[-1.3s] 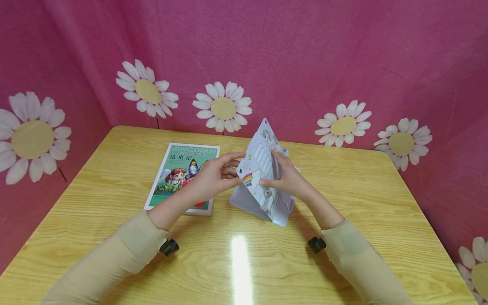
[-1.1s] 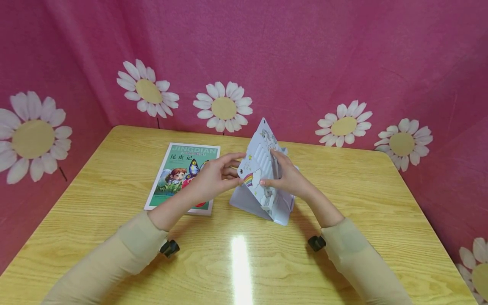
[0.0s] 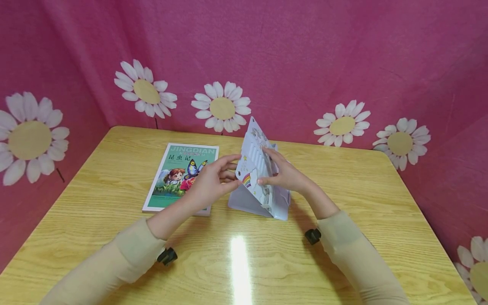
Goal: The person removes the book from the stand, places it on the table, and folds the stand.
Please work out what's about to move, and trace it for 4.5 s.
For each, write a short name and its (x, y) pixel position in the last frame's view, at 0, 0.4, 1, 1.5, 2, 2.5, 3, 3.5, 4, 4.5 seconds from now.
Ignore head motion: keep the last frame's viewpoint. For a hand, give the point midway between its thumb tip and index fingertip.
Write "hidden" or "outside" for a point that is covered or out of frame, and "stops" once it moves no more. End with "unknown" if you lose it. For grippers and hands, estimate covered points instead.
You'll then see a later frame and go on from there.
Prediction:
lavender unicorn folding book stand: (258, 173) (257, 173) (256, 172) (256, 172) (256, 172) (256, 173) (261, 173) (266, 174) (269, 174) (272, 172)
left hand: (246, 169) (245, 170) (244, 171) (244, 169) (240, 166) (243, 165) (255, 161) (267, 159) (265, 158) (253, 157)
right hand: (262, 163) (261, 163) (259, 162) (259, 162) (262, 164) (262, 176) (265, 176) (271, 173) (278, 171) (284, 171)

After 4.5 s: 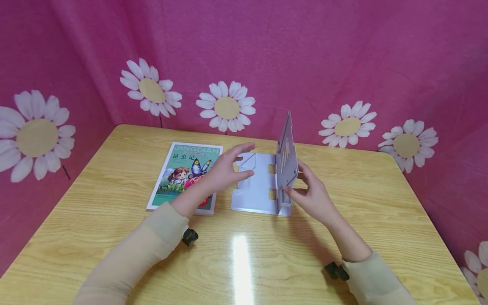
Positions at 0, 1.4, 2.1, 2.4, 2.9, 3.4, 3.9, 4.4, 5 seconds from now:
left hand: (257, 157) (247, 172) (248, 174) (249, 174) stops

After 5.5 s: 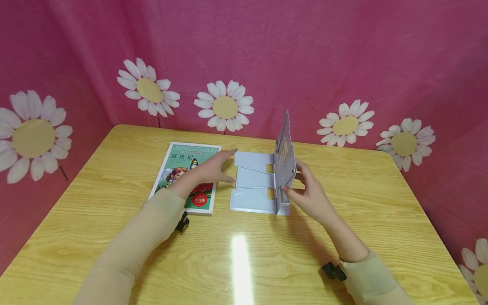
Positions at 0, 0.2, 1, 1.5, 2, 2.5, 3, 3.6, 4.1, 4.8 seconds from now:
lavender unicorn folding book stand: (274, 173) (273, 174) (266, 173) (262, 173) (258, 172) (256, 171) (256, 170) (256, 173) (255, 175) (252, 177)
left hand: (240, 164) (237, 162) (233, 154) (245, 146) (250, 146) (246, 150) (244, 152) (236, 156) (228, 161) (223, 167)
right hand: (287, 172) (285, 172) (271, 173) (265, 176) (258, 178) (254, 179) (254, 181) (274, 170) (282, 169) (282, 174)

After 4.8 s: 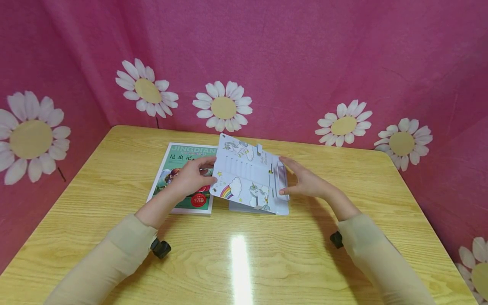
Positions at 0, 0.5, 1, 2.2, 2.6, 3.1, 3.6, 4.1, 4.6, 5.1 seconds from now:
lavender unicorn folding book stand: (251, 177) (250, 177) (250, 178) (256, 181) (259, 181) stops
left hand: (221, 167) (220, 171) (219, 173) (226, 177) (229, 179) (231, 182) stops

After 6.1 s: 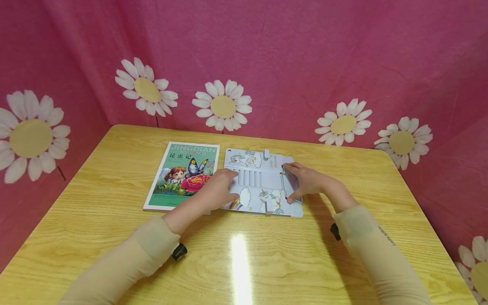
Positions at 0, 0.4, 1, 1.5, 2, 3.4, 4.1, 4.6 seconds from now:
left hand: (242, 184) (267, 195) (273, 204) (274, 203) (272, 175) (269, 153) (267, 152) (266, 150)

